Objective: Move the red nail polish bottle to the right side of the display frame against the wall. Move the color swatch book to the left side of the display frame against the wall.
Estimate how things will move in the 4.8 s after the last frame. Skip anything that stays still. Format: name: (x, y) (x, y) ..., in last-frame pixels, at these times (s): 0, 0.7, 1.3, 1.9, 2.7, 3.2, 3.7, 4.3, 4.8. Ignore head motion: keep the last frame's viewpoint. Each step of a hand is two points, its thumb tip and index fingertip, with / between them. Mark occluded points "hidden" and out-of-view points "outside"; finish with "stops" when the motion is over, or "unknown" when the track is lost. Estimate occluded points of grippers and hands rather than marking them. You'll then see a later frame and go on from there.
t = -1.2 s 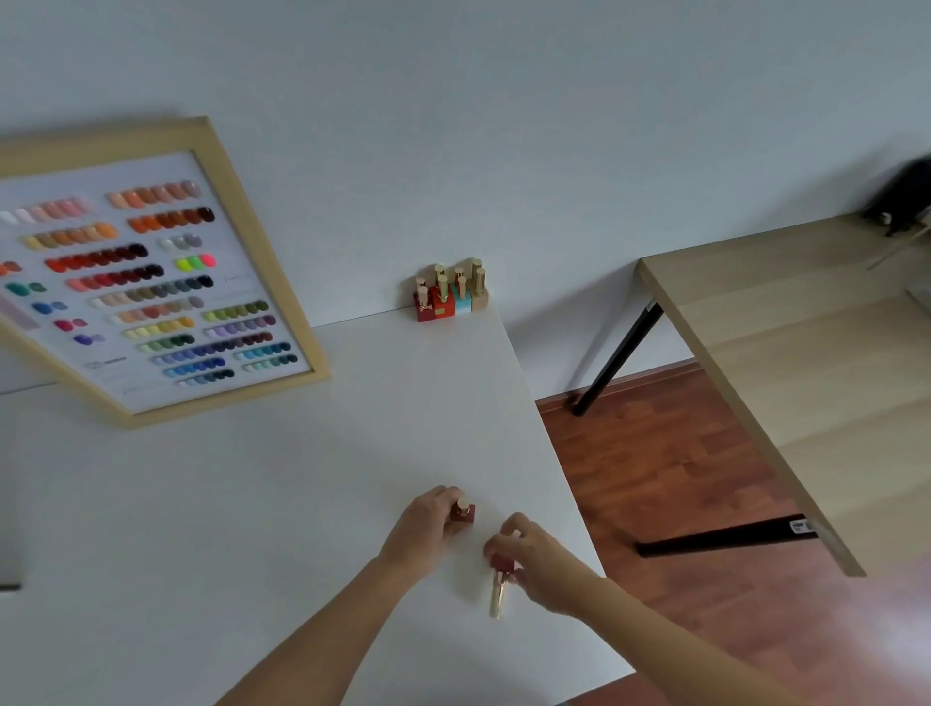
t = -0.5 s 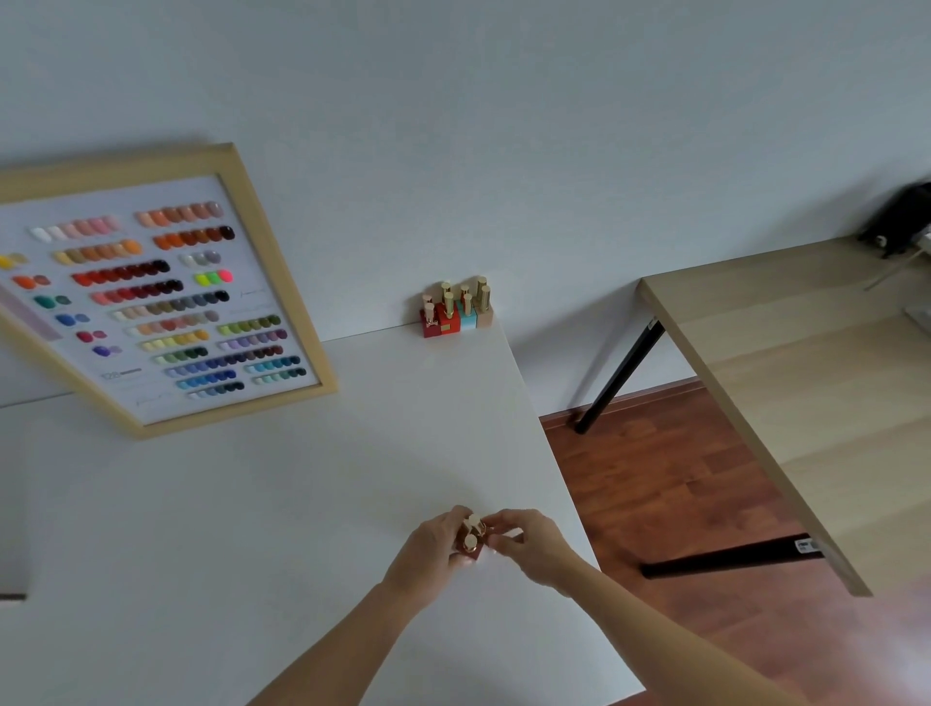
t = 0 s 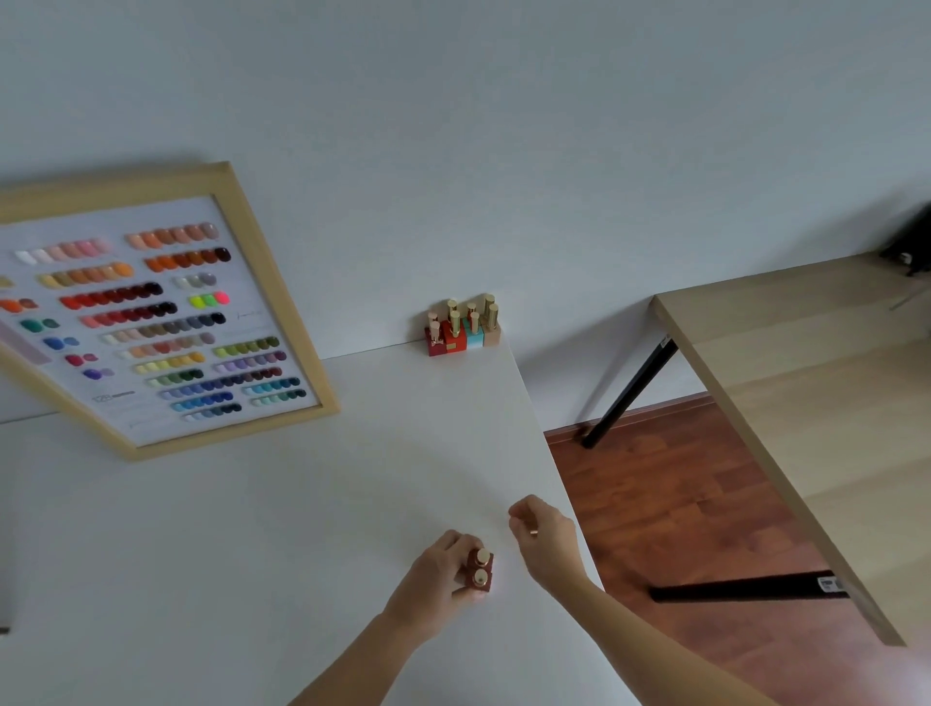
dark red nail polish bottle: (482, 560) (404, 338) (412, 324) (417, 320) (417, 320) hidden hidden hidden hidden
pinkish-red nail polish bottle: (479, 579) (412, 352) (416, 342) stops
left hand: (482, 589)/(484, 558) (421, 361)/(409, 346) (425, 352)/(412, 336) (422, 372)/(406, 348) outside outside outside outside outside
right hand: (516, 521)/(509, 518) (472, 447)/(488, 411) (473, 446)/(487, 412) (476, 439)/(491, 415) (234, 486)/(235, 462) outside outside outside outside

